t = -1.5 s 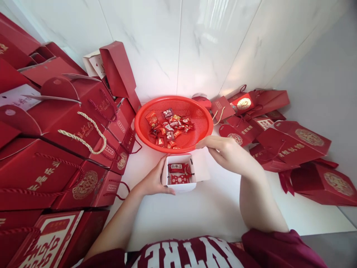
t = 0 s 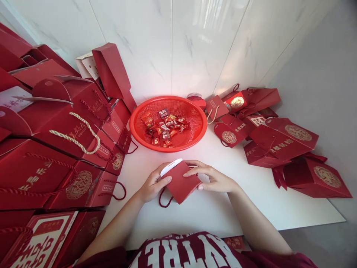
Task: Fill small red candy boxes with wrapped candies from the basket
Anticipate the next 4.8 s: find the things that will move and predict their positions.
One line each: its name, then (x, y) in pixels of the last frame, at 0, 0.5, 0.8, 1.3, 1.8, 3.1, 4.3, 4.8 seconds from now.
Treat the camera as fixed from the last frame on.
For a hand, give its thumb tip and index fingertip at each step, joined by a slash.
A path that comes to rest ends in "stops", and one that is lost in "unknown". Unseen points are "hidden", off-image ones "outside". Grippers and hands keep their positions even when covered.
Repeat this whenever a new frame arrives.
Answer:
small red candy box with white lettering: (180, 181) (176, 186) (177, 186) (169, 181) (182, 150) (74, 85) (80, 79) (80, 79)
red candy box with gold emblem and cord handles: (285, 139) (285, 139) (285, 139) (285, 139) (285, 139) (285, 139) (285, 139) (277, 136)
left hand: (172, 176)/(177, 161) (167, 182)/(179, 172) (186, 201)/(184, 172) (174, 196)/(176, 172) (165, 163)/(172, 166) (194, 180)/(189, 182) (203, 177)/(198, 185) (195, 166)/(194, 186)
right hand: (197, 190)/(184, 177) (185, 177)/(180, 164) (183, 179)/(175, 165) (183, 197)/(173, 178) (199, 157)/(190, 135) (106, 93)/(93, 78) (215, 117)/(211, 110) (272, 135)/(291, 122)

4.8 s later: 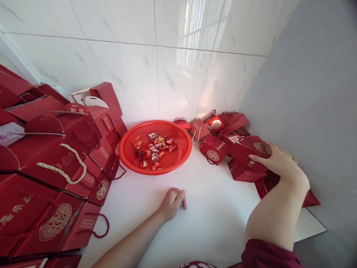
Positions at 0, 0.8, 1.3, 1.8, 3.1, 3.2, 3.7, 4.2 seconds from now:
red candy box with gold emblem and cord handles: (252, 154) (171, 195) (165, 198) (166, 198) (171, 202) (173, 205) (175, 206) (168, 204)
left hand: (185, 189)/(186, 211) (149, 190)/(155, 188) (138, 193)/(144, 194) (148, 187)/(140, 201) (159, 200)/(162, 194) (161, 200)/(163, 195) (160, 198)/(166, 188) (156, 190)/(161, 183)
right hand: (249, 153)/(261, 141) (184, 205)/(165, 172) (184, 187)/(176, 195) (189, 197)/(182, 202) (175, 187)/(171, 184) (174, 189)/(171, 185) (170, 189)/(172, 192) (170, 230)/(157, 181)

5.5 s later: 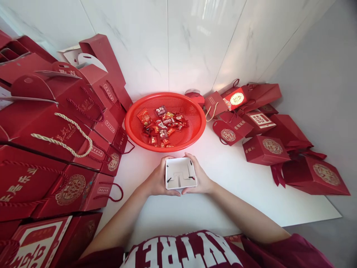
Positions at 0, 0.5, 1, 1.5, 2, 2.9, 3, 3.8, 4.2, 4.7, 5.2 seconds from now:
red wrapped candy with round emblem: hidden hidden hidden hidden hidden (174, 124) (177, 129) (170, 179) stops
left hand: (180, 200)/(175, 160) (178, 192)/(171, 159) (177, 189)/(172, 159) stops
right hand: (183, 198)/(187, 153) (179, 194)/(183, 151) (180, 192)/(186, 149) (183, 191)/(186, 150) (182, 128)/(179, 126) (173, 126)/(169, 127) (176, 134)/(171, 132) (177, 177)/(178, 181) (173, 176)/(171, 178) (178, 178)/(180, 183) (176, 178)/(178, 182)

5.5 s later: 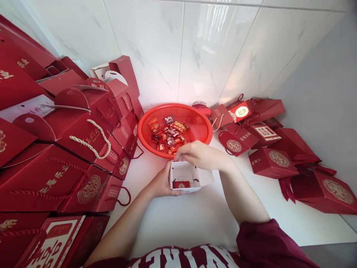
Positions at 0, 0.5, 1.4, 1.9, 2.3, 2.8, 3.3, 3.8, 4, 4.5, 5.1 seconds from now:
dark red candy packet with white motif: hidden hidden (208, 134) (200, 134) (194, 138) (183, 168) (179, 175) (177, 173) (181, 173) stops
right hand: (184, 155)/(175, 162) (163, 146)/(165, 142) (206, 135)/(203, 131) (199, 139)/(195, 133) (193, 147)/(189, 140) (190, 168)/(183, 170) (187, 173)/(184, 174) (182, 178)/(185, 182) (182, 162)/(177, 167) (182, 136)/(173, 129) (186, 139)/(176, 135)

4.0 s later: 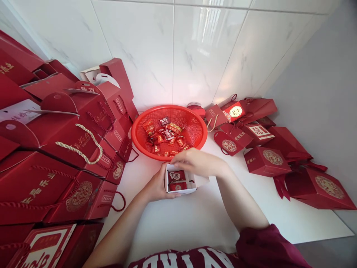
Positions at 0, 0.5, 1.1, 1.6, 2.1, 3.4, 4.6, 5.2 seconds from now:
red candy box with gold emblem and cord handles: (181, 179) (180, 178) (181, 178) (183, 183) (185, 186) (183, 183) (184, 183) (185, 186)
red wrapped candy with round emblem: (178, 187) (177, 188) (178, 187) (179, 191) (180, 194) stops
red candy packet with checkered edges: hidden hidden (178, 141) (192, 152) (192, 151) (203, 176) (187, 183) (187, 184)
left hand: (180, 197)/(175, 166) (180, 198)/(174, 166) (181, 197)/(175, 163) (180, 204)/(177, 167) (181, 209)/(180, 170) (181, 205)/(178, 168) (182, 206)/(179, 167) (163, 181)/(170, 172)
right hand: (176, 165)/(172, 170) (178, 138)/(168, 131) (181, 141)/(170, 137) (197, 154)/(190, 141) (197, 151)/(191, 140) (200, 168)/(209, 174) (193, 177)/(186, 184) (215, 167)/(212, 165)

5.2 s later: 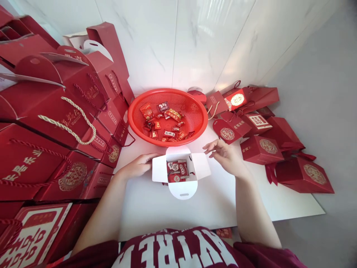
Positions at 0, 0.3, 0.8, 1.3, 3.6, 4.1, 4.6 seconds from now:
red candy box with gold emblem and cord handles: (181, 170) (181, 171) (179, 170) (181, 180) outside outside outside
left hand: (160, 165)/(166, 157) (168, 169)/(174, 156) (176, 163)/(177, 153) (173, 169)/(183, 162) (161, 153)/(164, 158) (165, 155)/(166, 159) (167, 155)/(167, 163)
right hand: (212, 153)/(209, 151) (199, 188)/(191, 152) (191, 184)/(185, 153) (190, 184)/(187, 161) outside outside (171, 128)/(172, 128)

